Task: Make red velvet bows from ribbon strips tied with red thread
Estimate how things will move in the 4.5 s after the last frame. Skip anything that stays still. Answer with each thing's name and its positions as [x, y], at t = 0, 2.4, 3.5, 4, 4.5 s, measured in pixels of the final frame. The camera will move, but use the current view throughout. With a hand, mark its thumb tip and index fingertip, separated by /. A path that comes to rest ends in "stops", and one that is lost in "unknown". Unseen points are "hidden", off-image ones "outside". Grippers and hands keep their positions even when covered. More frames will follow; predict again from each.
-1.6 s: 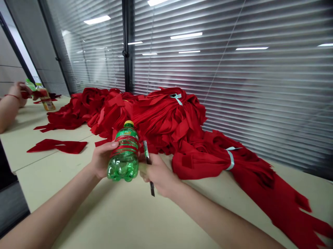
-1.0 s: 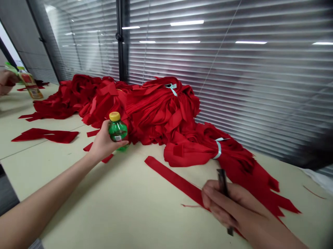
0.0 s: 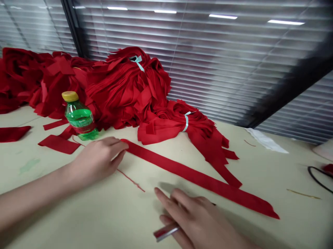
slim metal utility knife: [174, 228] [138, 151] [132, 157] [139, 152] [145, 149]
long red thread: [125, 176] hidden [117, 175] [117, 171] [115, 168]
right hand: [171, 216]/[158, 191] [146, 153]/[134, 149] [133, 158]/[129, 163] [139, 150]/[135, 157] [145, 150]/[140, 154]

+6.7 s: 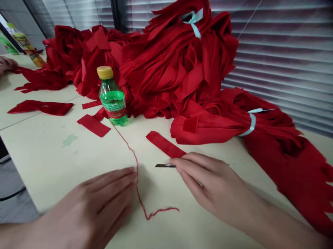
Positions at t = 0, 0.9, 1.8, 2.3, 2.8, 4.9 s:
slim metal utility knife: [180, 166] [167, 173] [176, 173] [157, 133] [124, 128] [124, 128]
long red velvet ribbon strip: [169, 147] [169, 147] [169, 147] [169, 147] [169, 147] [259, 197]
long red thread: hidden [131, 152] [130, 150] [126, 149] [120, 150] [120, 150]
right hand: [183, 169]/[170, 163] [163, 179]/[149, 175] [171, 180]/[158, 175] [158, 137]/[149, 130] [160, 167]/[151, 155] unknown

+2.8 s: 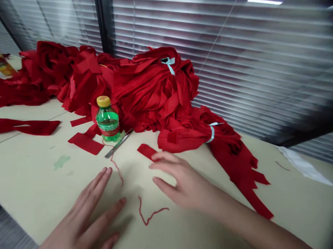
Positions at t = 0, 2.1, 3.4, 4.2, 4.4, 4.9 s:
long red velvet ribbon strip: [148, 152] [230, 194] [217, 183] [203, 179] [215, 184] [218, 186]
right hand: [154, 178]/[146, 169] [328, 228]/outside outside [221, 172]/[217, 175] [229, 172]/[220, 172] [231, 189]/[218, 187]

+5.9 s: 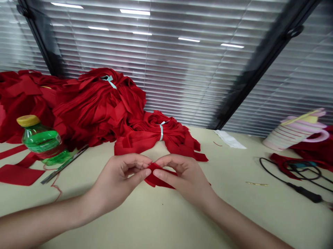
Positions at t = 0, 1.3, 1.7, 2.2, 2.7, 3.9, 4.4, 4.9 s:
long red velvet ribbon strip: [155, 179] [157, 181] [157, 181] [157, 190] [159, 190] [153, 194] [126, 149] [131, 160]
left hand: [151, 172]/[153, 167] [151, 175]/[156, 171] [151, 176]/[155, 177] [155, 175]/[155, 181] [155, 177]/[155, 185] [148, 173]/[145, 180] [85, 109]/[79, 102] [96, 135]/[94, 136]
right hand: [155, 171]/[154, 167] [158, 170]/[161, 173] [156, 171]/[159, 174] [156, 177]/[159, 179] [156, 177]/[161, 180] [154, 198]/[162, 182] [161, 174]/[162, 164] [170, 181]/[177, 174]

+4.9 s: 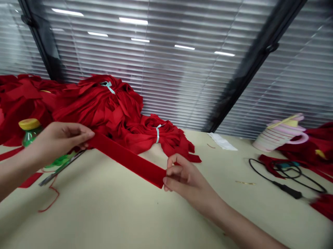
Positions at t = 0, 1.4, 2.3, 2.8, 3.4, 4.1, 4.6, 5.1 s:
long red velvet ribbon strip: [129, 160] [127, 193] [129, 193] [129, 193] [129, 194] [131, 198] [105, 188] [126, 205]
left hand: [97, 138]/[95, 138] [136, 214]/[148, 217] [148, 231]/[166, 239] [138, 240]/[162, 234] [149, 247]/[169, 239] [109, 174]/[103, 175] [104, 179]/[108, 178] [104, 184]/[110, 174]
right hand: [165, 180]/[171, 173] [164, 217]/[162, 221] [169, 219]/[166, 230] [168, 218]/[166, 229] [170, 213]/[168, 221] [171, 203]/[172, 212] [97, 194]/[106, 187] [98, 191]/[106, 186]

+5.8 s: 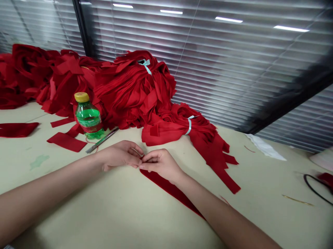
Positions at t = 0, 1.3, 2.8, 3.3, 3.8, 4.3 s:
long red velvet ribbon strip: [169, 188] [172, 187] [173, 178] [187, 191] [167, 183] [164, 179]
left hand: [142, 165]/[145, 156] [147, 160]/[144, 153] [136, 137]/[129, 140] [141, 144]/[134, 150] [149, 163]/[138, 166] [164, 211]/[179, 202]
right hand: [137, 168]/[139, 163] [143, 163]/[143, 160] [262, 183]/[261, 180] [266, 200]/[266, 199] [195, 198]/[190, 201] [189, 202]/[182, 197]

